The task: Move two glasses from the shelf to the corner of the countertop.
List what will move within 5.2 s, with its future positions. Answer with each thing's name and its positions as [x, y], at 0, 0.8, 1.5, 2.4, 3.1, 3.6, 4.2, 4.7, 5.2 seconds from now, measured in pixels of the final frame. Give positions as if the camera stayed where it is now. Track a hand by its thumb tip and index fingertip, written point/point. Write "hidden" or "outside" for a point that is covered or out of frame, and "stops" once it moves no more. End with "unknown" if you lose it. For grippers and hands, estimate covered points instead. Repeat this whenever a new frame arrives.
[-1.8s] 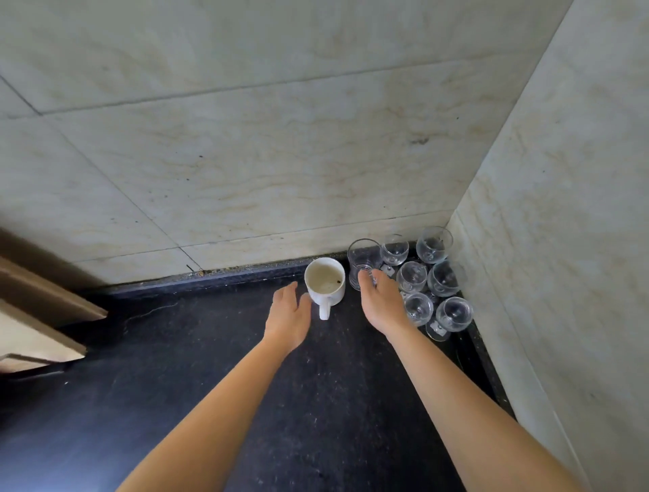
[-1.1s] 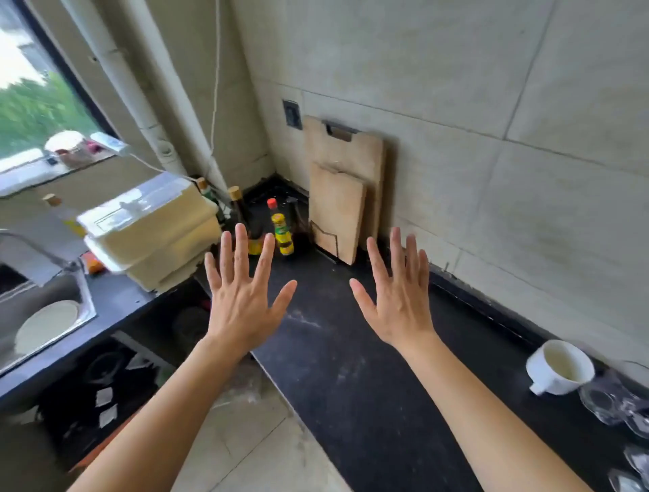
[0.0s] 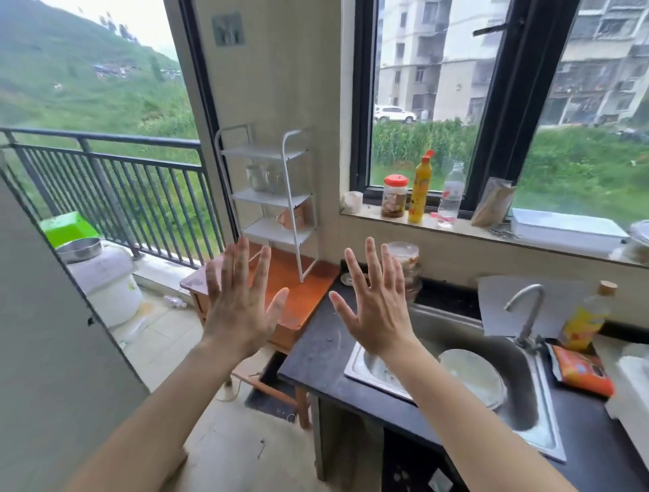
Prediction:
ribbed glass mug: [273, 179] [273, 179] [273, 179] [261, 182] [262, 234] [321, 288] outside hidden hidden
grid-patterned glass mug: hidden [286, 178] [286, 178] [272, 176] [291, 249] [338, 333] outside hidden hidden
left hand: [284, 290]/[262, 247] [243, 207]/[232, 193] [261, 180]/[265, 179] [248, 180]/[250, 185] [253, 235]/[253, 245] [309, 291]/[298, 305] outside unknown
right hand: [334, 292]/[351, 250] [266, 215]/[274, 198] [277, 189]/[286, 177] [269, 179]/[262, 190] [288, 255]/[277, 264] [331, 350]/[304, 355] outside unknown

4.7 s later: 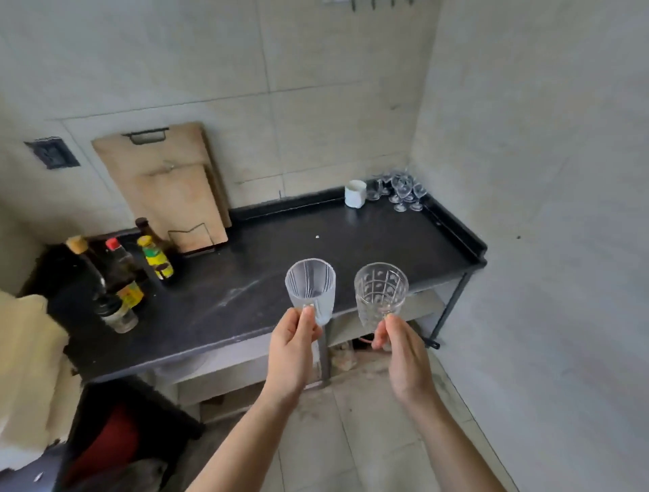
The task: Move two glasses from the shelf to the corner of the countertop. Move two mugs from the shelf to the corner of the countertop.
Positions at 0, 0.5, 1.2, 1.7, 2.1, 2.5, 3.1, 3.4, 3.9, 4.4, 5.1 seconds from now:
ribbed glass mug: [311, 290] [366, 219] [363, 200] [367, 208] stops
grid-patterned glass mug: [380, 294] [413, 218] [398, 199] [387, 200] stops
left hand: [309, 308]/[312, 332] [369, 218]/[378, 230] [361, 201]/[364, 208] [367, 209]/[371, 213] [369, 206]/[374, 210] [367, 187]/[361, 194] [299, 190]/[269, 186] [203, 297]/[136, 300] unknown
right hand: [391, 317]/[377, 342] [421, 225]/[413, 238] [401, 199]/[394, 204] [393, 198]/[387, 200] [391, 199]/[384, 203] [395, 181]/[395, 184] [316, 189]/[307, 170] [226, 262]/[201, 223] unknown

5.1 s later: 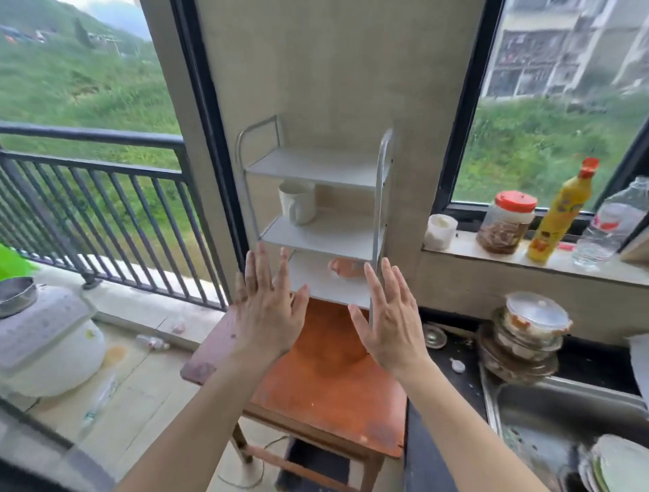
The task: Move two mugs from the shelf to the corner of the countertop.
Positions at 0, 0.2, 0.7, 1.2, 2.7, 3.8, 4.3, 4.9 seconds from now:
white ceramic mug: [298, 202] [298, 202] [298, 202] [298, 202] [307, 321] hidden hidden hidden
pink ceramic mug: [347, 268] [347, 268] [347, 268] [338, 270] [364, 375] hidden hidden hidden
left hand: [304, 286]/[281, 250] [292, 267]/[279, 237] [288, 269]/[291, 237] [292, 237]/[285, 221] [280, 323]/[296, 337] unknown
right hand: [353, 307]/[372, 266] [330, 305]/[349, 274] [329, 285]/[331, 266] [327, 270]/[333, 268] [367, 393]/[353, 404] unknown

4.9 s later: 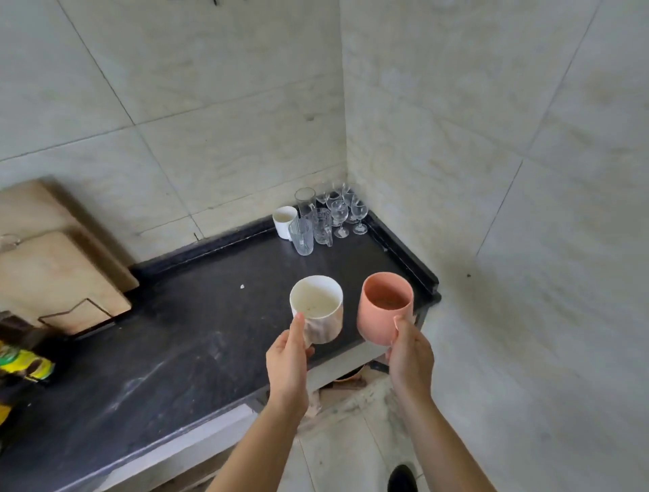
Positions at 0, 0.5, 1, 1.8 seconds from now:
white ceramic mug: [316, 308] [325, 238] [330, 240] [341, 239]
pink ceramic mug: [385, 307] [371, 239] stops
left hand: [301, 314]/[313, 328] [317, 254]/[329, 262] [326, 255]/[332, 264] [343, 256]/[351, 262]
right hand: [400, 317]/[391, 323] [376, 237]/[372, 250] stops

